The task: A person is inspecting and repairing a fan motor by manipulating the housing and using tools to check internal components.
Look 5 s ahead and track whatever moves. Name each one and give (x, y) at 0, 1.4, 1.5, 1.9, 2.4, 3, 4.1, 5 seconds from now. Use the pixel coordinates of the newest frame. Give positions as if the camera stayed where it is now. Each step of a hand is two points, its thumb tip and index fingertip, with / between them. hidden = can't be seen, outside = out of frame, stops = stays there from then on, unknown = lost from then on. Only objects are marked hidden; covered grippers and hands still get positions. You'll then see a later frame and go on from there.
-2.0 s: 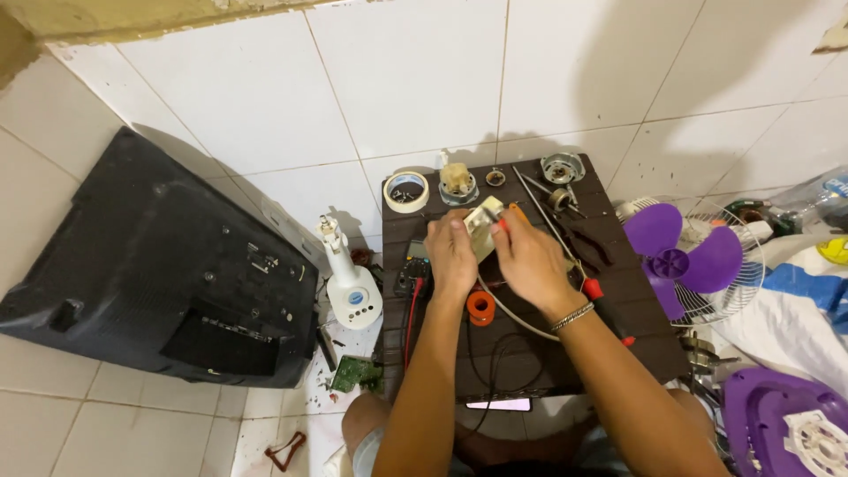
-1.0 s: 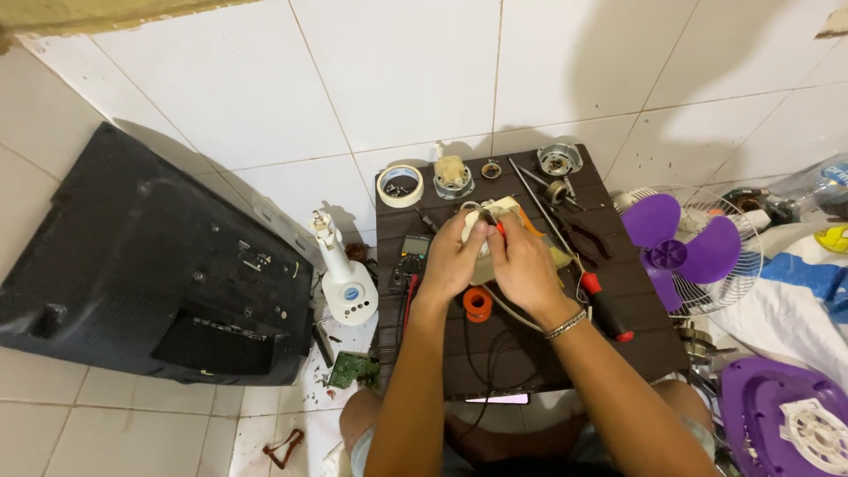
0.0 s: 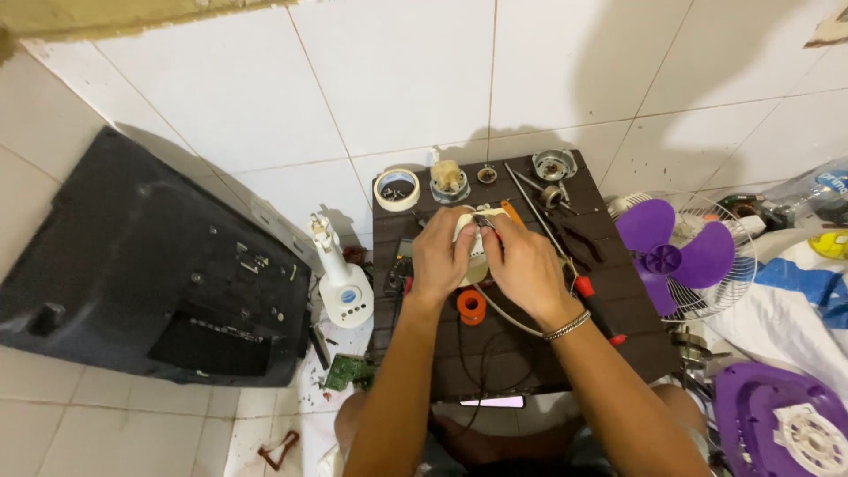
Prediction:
cream plastic fan motor housing cover: (477, 236) (494, 247) (497, 250) (474, 244) stops
red utility knife: (490, 233) (520, 228) (509, 233) (513, 249) (513, 247) (508, 249) (515, 228) (518, 241)
left hand: (474, 225)/(474, 215) (515, 257)/(485, 246) (527, 274)/(486, 254) (516, 276)/(471, 208) (520, 276)/(476, 213) (511, 282)/(470, 211) stops
right hand: (484, 233)/(496, 243) (509, 215)/(504, 211) (505, 217)/(495, 214) (494, 244)/(489, 240) (494, 241)/(492, 233) (493, 244)/(489, 239) (505, 221)/(508, 227) (505, 231)/(503, 228)

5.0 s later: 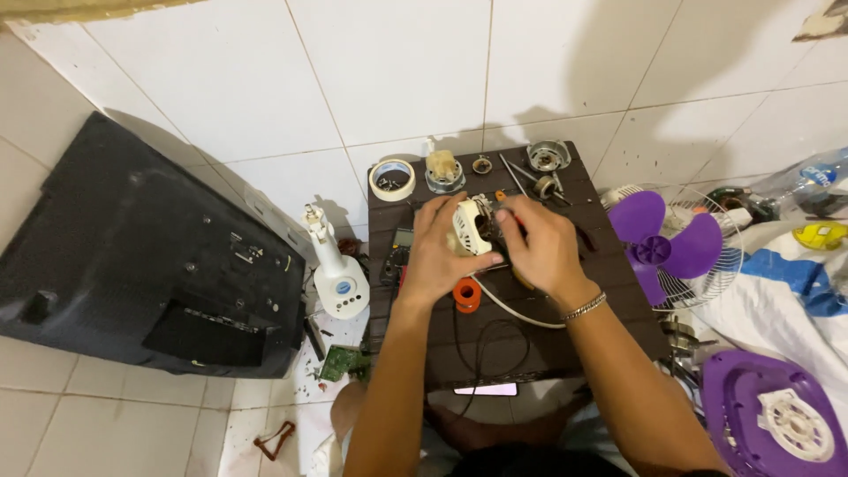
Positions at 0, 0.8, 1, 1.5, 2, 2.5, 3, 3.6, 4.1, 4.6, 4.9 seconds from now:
cream plastic fan motor housing cover: (468, 231) (452, 246) (448, 241) (442, 245) (439, 244) (439, 246) (462, 242) (461, 240) (438, 259) (437, 270) (458, 266)
red utility knife: (514, 225) (527, 238) (526, 254) (533, 242) (556, 235) (530, 239) (513, 239) (511, 234) (533, 273) (529, 284) (529, 284)
orange-handled paintbrush: (502, 197) (502, 197) (502, 197) (502, 197) (502, 197) (502, 197) (502, 197) (502, 197) (502, 197) (517, 219) (540, 193)
left hand: (503, 262)/(465, 195) (486, 269)/(471, 208) (485, 263)/(467, 204) (483, 270)/(469, 194) (479, 270)/(471, 188) (480, 274)/(471, 194) (496, 275)/(468, 195) (495, 273)/(458, 198) (408, 210)/(434, 206) (401, 215)/(412, 227) (420, 203)/(441, 236)
right hand: (501, 215)/(499, 213) (497, 223)/(506, 232) (494, 243)/(506, 251) (498, 233)/(499, 235) (517, 217)/(517, 217) (499, 218)/(501, 222) (497, 218)/(499, 219) (502, 234)/(503, 225) (512, 230)/(511, 229) (519, 234)/(530, 227) (515, 202)/(531, 198)

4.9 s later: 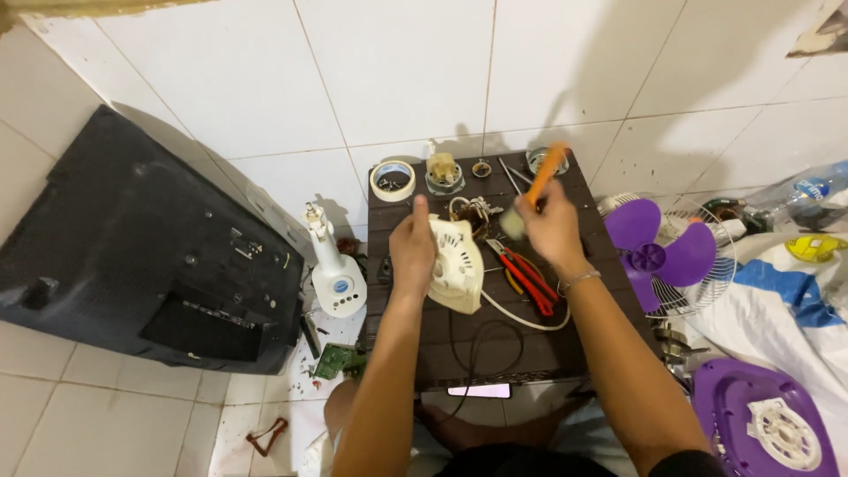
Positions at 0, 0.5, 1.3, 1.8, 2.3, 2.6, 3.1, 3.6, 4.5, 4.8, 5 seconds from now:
cream plastic fan motor housing cover: (454, 262) (465, 240) (462, 240) (445, 224) (447, 228) (452, 229) (424, 234) (431, 232) (423, 241) stops
red utility knife: (522, 272) (522, 272) (522, 272) (522, 272) (522, 272) (522, 272) (522, 272) (510, 259) (492, 256) (514, 245) (488, 267)
orange-handled paintbrush: (535, 189) (524, 214) (502, 248) (468, 257) (522, 221) (519, 222) (509, 227) stops
left hand: (418, 200)/(438, 233) (439, 195)/(448, 218) (421, 210)/(431, 212) (393, 225)/(411, 218) (394, 234)/(406, 219) (389, 229)/(412, 227) (402, 205)/(398, 223) (405, 214)/(399, 235) (449, 243)/(386, 228) (460, 252)/(388, 231) (462, 252)/(386, 231)
right hand: (511, 201)/(527, 197) (501, 196)/(501, 176) (480, 218)/(475, 202) (454, 262)/(447, 247) (518, 230)/(535, 223) (483, 224)/(492, 206) (515, 236)/(516, 221) (509, 268)/(514, 244) (486, 265)/(478, 241) (500, 256)/(502, 224) (486, 269)/(474, 248)

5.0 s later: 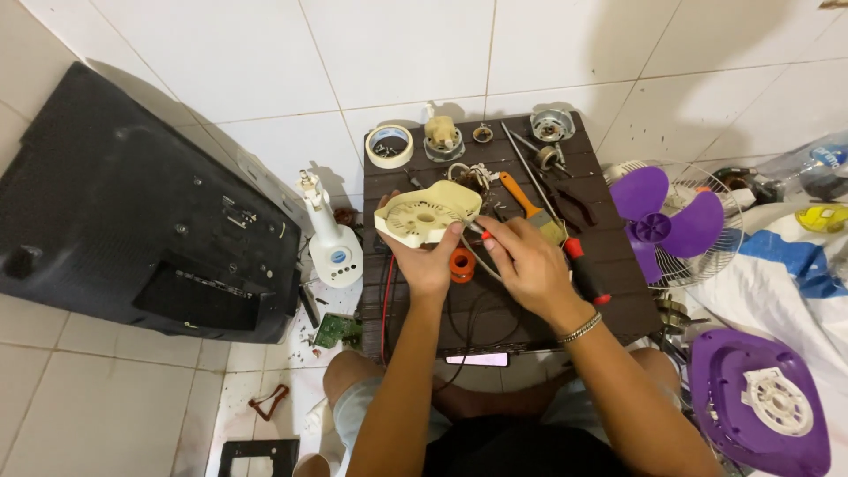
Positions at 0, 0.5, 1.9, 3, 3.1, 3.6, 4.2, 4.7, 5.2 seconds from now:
cream plastic fan motor housing cover: (425, 215) (426, 214) (472, 256) (463, 243) (461, 246) (461, 243) (456, 240) (474, 251) (461, 243)
red utility knife: (492, 240) (499, 224) (538, 211) (544, 214) (546, 215) (540, 207) (533, 221) stops
left hand: (464, 224)/(385, 200) (469, 227)/(388, 199) (413, 215)/(468, 216) (419, 214)/(454, 206) (421, 211)/(457, 203) (421, 206)/(470, 199) (413, 205)/(470, 197) (431, 220)/(483, 203) (417, 213)/(469, 196)
right hand: (489, 242)/(477, 220) (494, 225)/(486, 206) (510, 217)/(532, 187) (505, 208)/(505, 207) (506, 199)/(509, 198) (504, 205)/(499, 201) (508, 209)/(503, 202) (517, 189)/(510, 186) (505, 200)/(500, 197)

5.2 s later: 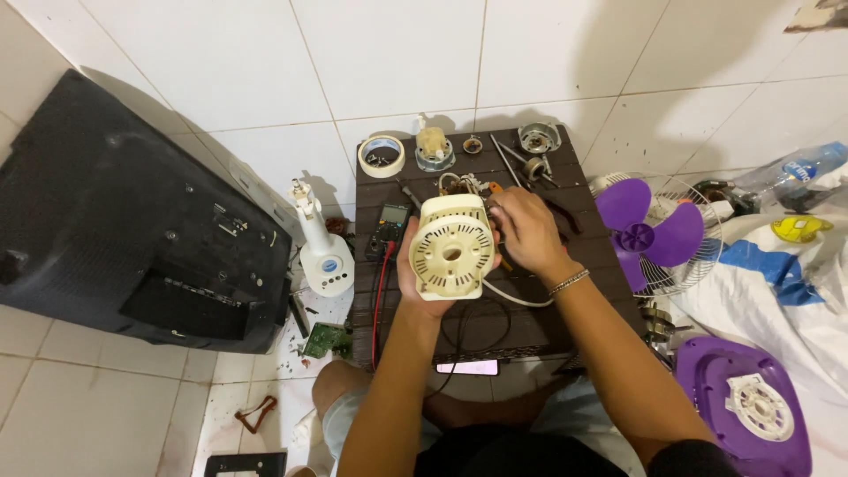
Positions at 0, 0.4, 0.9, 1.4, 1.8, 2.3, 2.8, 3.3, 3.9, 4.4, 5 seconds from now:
cream plastic fan motor housing cover: (452, 248) (465, 255) (472, 253) (474, 259) (470, 249) (466, 245) (466, 245) (463, 247) (466, 244) (458, 236) (473, 247)
red utility knife: (519, 217) (532, 199) (511, 235) (517, 227) (507, 230) (514, 230) (516, 209) (513, 223) (515, 227) (512, 211) (522, 205)
left hand: (409, 219)/(459, 203) (413, 221)/(465, 213) (442, 220)/(472, 216) (460, 227)/(456, 214) (465, 225)/(450, 206) (489, 248)/(450, 202) (488, 250)/(451, 201) (488, 249)/(448, 203) (496, 249)/(455, 196) (480, 237)/(444, 189) (471, 237)/(458, 211)
right hand: (493, 206)/(489, 203) (514, 196)/(522, 184) (472, 222)/(466, 216) (476, 200)/(474, 197) (477, 217)/(472, 213) (476, 216)/(469, 215) (495, 196)/(492, 192) (473, 197)/(472, 195) (478, 207)/(474, 204) (492, 195)/(490, 188) (507, 191)/(508, 186)

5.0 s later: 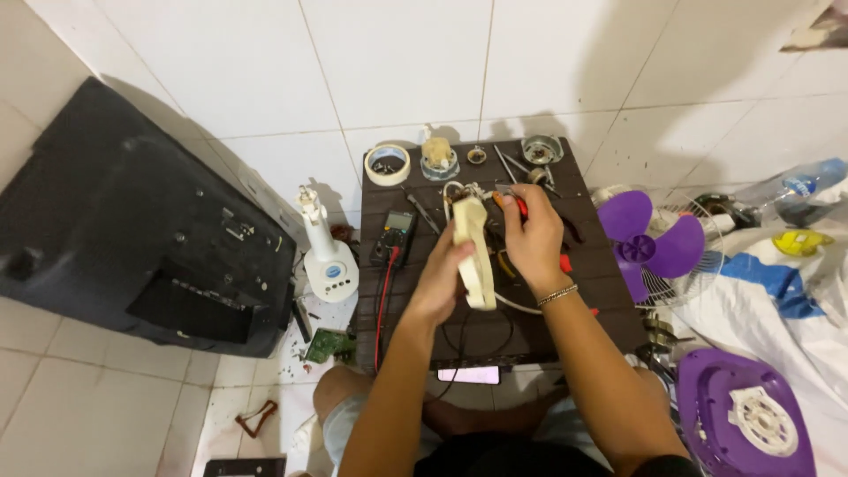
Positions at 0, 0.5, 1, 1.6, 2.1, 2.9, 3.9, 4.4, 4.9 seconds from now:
cream plastic fan motor housing cover: (474, 252) (474, 260) (464, 245) (454, 249) (466, 259) (429, 203) (402, 216) (412, 219) (409, 216)
red utility knife: (523, 211) (500, 222) (506, 265) (534, 192) (509, 221) (510, 269) (486, 255) (515, 255) (502, 274)
left hand: (472, 241)/(459, 216) (464, 232)/(463, 216) (474, 237)/(450, 196) (455, 237)/(443, 206) (461, 237)/(462, 212) (423, 220)/(426, 178) (409, 201)/(369, 209) (392, 196)/(389, 204) (412, 203)/(374, 210)
right hand: (508, 197)/(509, 192) (477, 204)/(477, 203) (480, 199)/(479, 210) (515, 189)/(522, 169) (480, 204)/(476, 202) (485, 205)/(482, 213) (450, 245)/(457, 223) (480, 216)/(497, 213) (496, 223)/(487, 233)

